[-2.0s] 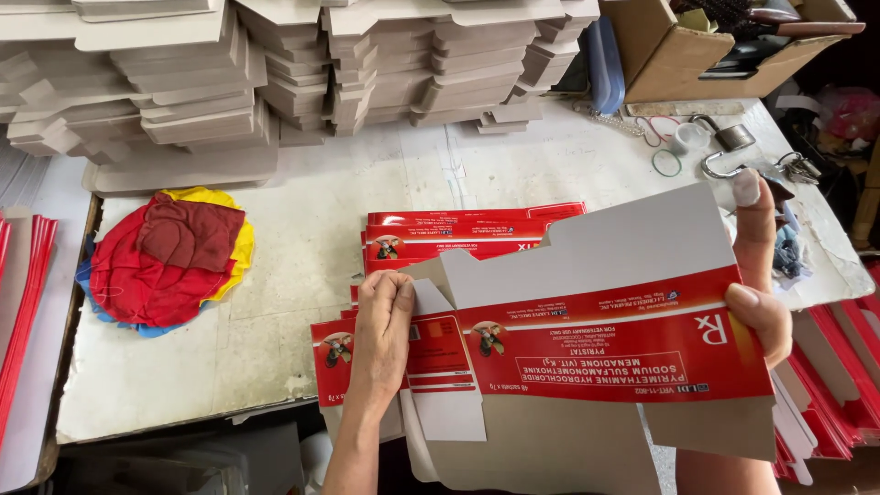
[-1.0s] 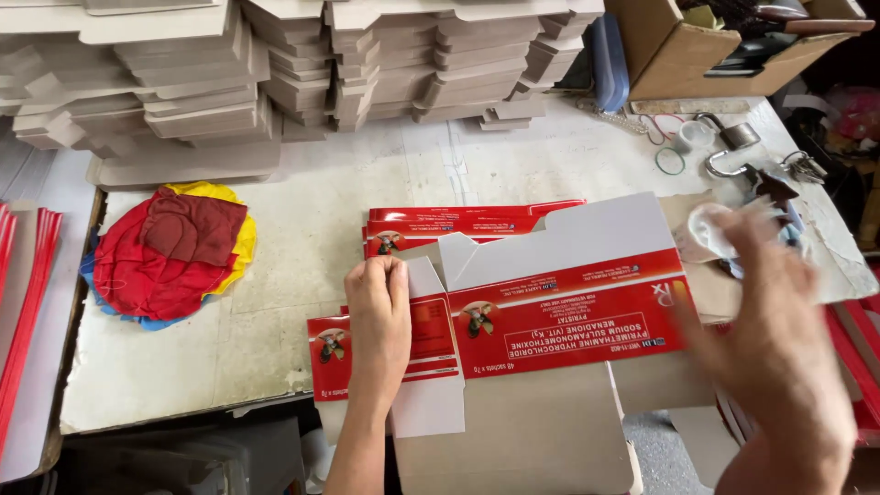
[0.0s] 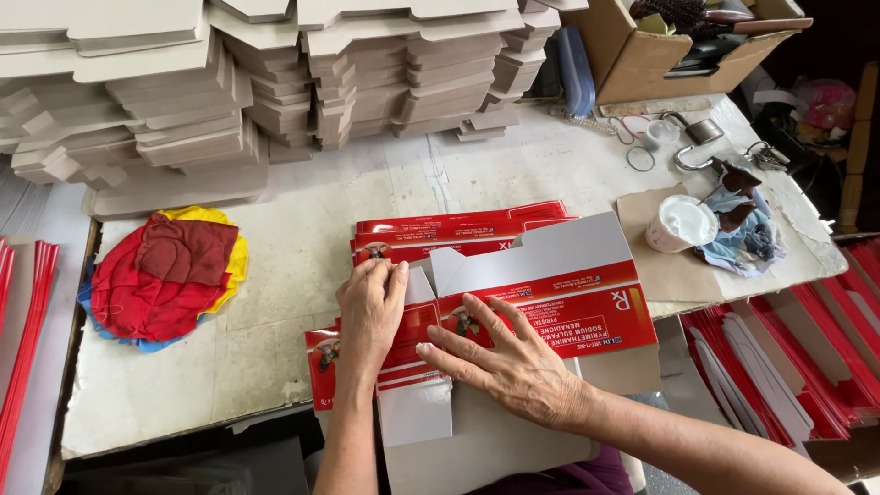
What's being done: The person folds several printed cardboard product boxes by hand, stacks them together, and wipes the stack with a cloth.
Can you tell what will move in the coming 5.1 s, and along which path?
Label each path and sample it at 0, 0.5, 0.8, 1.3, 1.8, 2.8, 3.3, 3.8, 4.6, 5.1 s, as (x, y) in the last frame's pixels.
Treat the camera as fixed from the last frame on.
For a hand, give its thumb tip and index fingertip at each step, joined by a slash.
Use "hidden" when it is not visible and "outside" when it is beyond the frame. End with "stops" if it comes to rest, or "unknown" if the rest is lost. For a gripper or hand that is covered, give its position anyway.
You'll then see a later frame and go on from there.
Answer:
red and white printed carton: (520, 313) (522, 321) (455, 349) (484, 331) (464, 335) (446, 331) (478, 324) (469, 339) (480, 333) (490, 327)
left hand: (404, 267)/(400, 273) (377, 268)/(387, 272) (345, 280)/(361, 285) (339, 297)/(369, 266) (335, 327)/(371, 281) (342, 312)/(293, 254) (449, 359)/(363, 301) (440, 368)/(376, 306) (444, 366)/(378, 302) (455, 352)/(400, 326)
right hand: (468, 372)/(424, 350) (625, 288)/(683, 202) (549, 314)/(555, 224) (586, 251)/(583, 204) (556, 262)/(579, 208) (505, 323)/(554, 243) (549, 295)/(597, 220) (721, 260)/(683, 225) (631, 273)/(597, 252) (470, 332)/(421, 292)

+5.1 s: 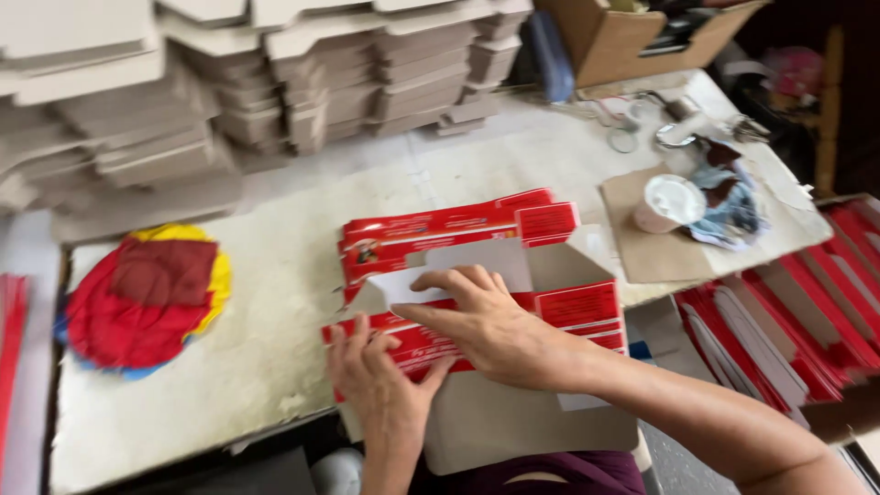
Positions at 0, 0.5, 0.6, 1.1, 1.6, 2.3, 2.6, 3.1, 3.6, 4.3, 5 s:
red and white printed carton: (481, 330) (466, 339) (468, 348) (515, 372) (533, 382) (521, 388) (459, 355) (469, 362) hidden hidden hidden
stack of folded red cartons: (447, 241) (447, 241) (447, 241) (447, 241) (447, 241) (447, 241) (450, 290) (464, 327) (477, 370) (440, 270) (450, 285)
left hand: (448, 358)/(389, 338) (454, 365)/(385, 341) (459, 371)/(406, 345) (463, 313)/(469, 267) (543, 408)/(509, 402) (506, 397)/(487, 387) (416, 345)/(386, 314) (455, 373)/(406, 271) (443, 403)/(406, 334) (411, 345)/(365, 253) (469, 309)/(421, 288)
right hand: (460, 339)/(406, 303) (512, 315)/(501, 268) (544, 315)/(576, 252) (601, 338)/(653, 259) (525, 314)/(479, 224) (595, 275)/(570, 197) (520, 289)/(504, 240) (447, 291)/(431, 199) (487, 384)/(416, 276) (489, 317)/(397, 161) (401, 256)/(395, 220)

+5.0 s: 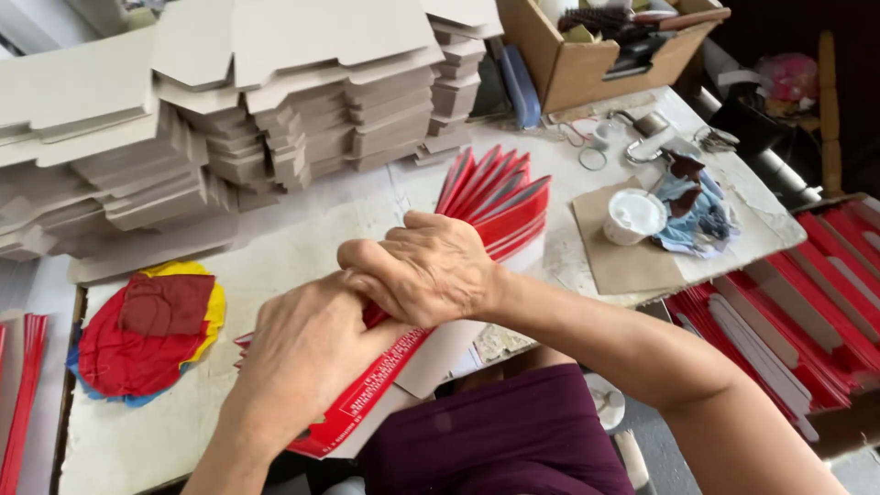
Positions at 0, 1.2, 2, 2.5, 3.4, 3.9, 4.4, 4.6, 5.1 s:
stack of folded red cartons: (413, 302) (329, 315) (342, 313) (398, 354) (344, 301) (341, 294) (344, 293) (342, 285) (339, 285)
red, yellow and blue cloth: (149, 331) (149, 331) (149, 331) (149, 331) (149, 331) (149, 331) (171, 353) (202, 312) (162, 381)
left hand: (419, 322)/(380, 305) (279, 403)/(146, 314) (388, 372)/(332, 364) (384, 453)/(373, 412) (209, 396)/(189, 298) (137, 326)/(168, 272) (156, 355)/(142, 346) (227, 387)/(205, 371) (151, 391)/(144, 389)
right hand: (354, 277)/(348, 246) (490, 324)/(418, 180) (407, 365)/(373, 235) (444, 339)/(389, 260) (485, 307)/(449, 158) (479, 309)/(442, 166) (478, 305)/(437, 166) (476, 301)/(439, 163) (471, 290)/(435, 163)

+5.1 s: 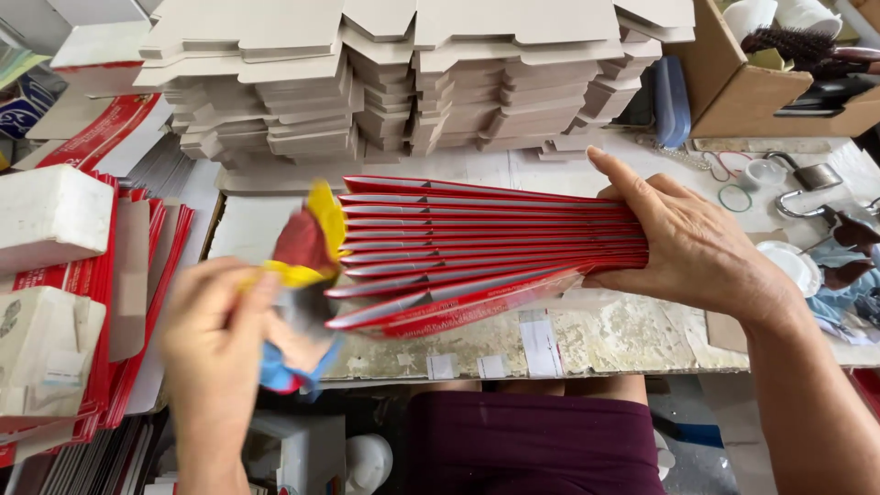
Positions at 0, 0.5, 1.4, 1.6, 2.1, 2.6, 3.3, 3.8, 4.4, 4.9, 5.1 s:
stack of folded red cartons: (488, 247) (493, 241) (492, 295) (510, 303) (417, 325) (416, 295) (401, 284) (405, 278) (413, 282) stops
red, yellow and blue cloth: (303, 289) (347, 275) (461, 122) (634, 133) (613, 223) (605, 237) (565, 225) (579, 247) (574, 219) (564, 219) (663, 224)
left hand: (292, 294)/(286, 291) (387, 325)/(372, 310) (440, 55)/(430, 61) (575, 176)/(556, 140) (420, 354)/(424, 290) (447, 317)/(437, 237) (494, 319)/(474, 220) (488, 338)/(489, 202) (483, 344)/(491, 202) stops
right hand: (593, 290)/(603, 151) (591, 295)/(606, 154) (601, 319)/(639, 188) (620, 334)/(663, 198) (595, 305)/(607, 141) (610, 241)/(627, 175) (562, 260)/(528, 172) (599, 287)/(536, 226) (579, 263)/(519, 209) (584, 252)/(527, 213) (663, 247)/(602, 183)

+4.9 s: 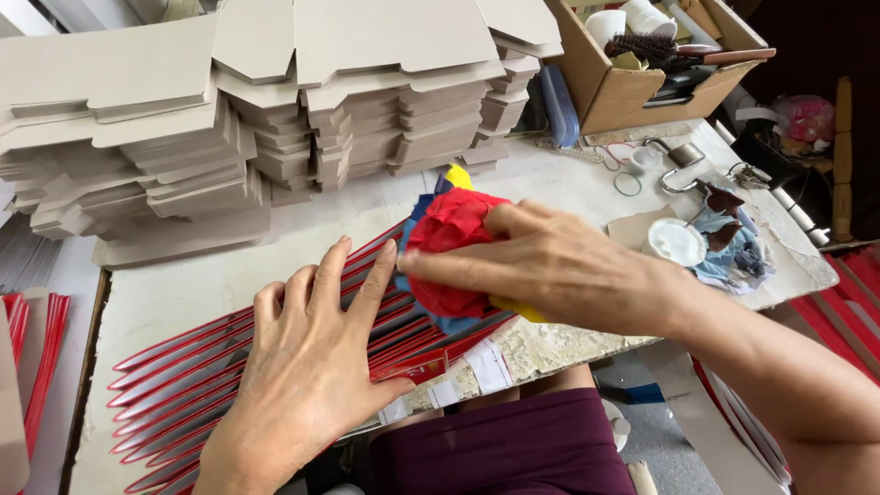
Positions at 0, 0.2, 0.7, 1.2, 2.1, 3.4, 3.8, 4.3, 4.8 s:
stack of folded red cartons: (316, 344) (318, 345) (323, 343) (323, 343) (375, 338) (395, 351) (407, 354) (403, 384) (385, 390)
red, yellow and blue cloth: (461, 250) (552, 238) (577, 251) (541, 232) (536, 243) stops
left hand: (408, 390)/(382, 246) (403, 391)/(381, 242) (407, 398)/(388, 248) (407, 395)/(386, 256) (279, 441)/(218, 333) (271, 420)/(245, 400) (296, 373)/(284, 373) (308, 416)/(288, 410) (275, 398)/(261, 395)
right hand: (487, 277)/(422, 252) (557, 259)/(490, 208) (578, 270)/(535, 211) (545, 234)/(518, 158) (513, 324)/(481, 194) (515, 266)/(512, 153) (418, 272)/(392, 217) (317, 358)/(317, 330) (421, 260)/(416, 258)

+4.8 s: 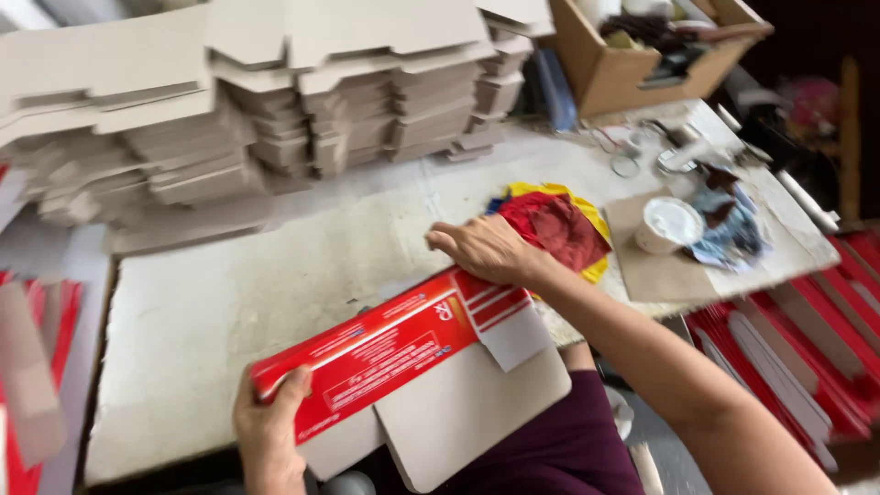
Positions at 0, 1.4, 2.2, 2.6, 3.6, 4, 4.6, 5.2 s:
stack of folded red cartons: (406, 357) (404, 266) (376, 270) (324, 315) hidden hidden outside outside
white rectangular block: outside outside outside outside outside (75, 255) (106, 297) hidden
left hand: (303, 361)/(290, 359) (70, 425)/outside (38, 489)/outside (163, 393)/(60, 390) unknown
right hand: (440, 234)/(436, 233) (425, 197)/(434, 198) (393, 199)/(387, 190) (327, 227)/(309, 216) outside (103, 283)/(28, 164) outside outside

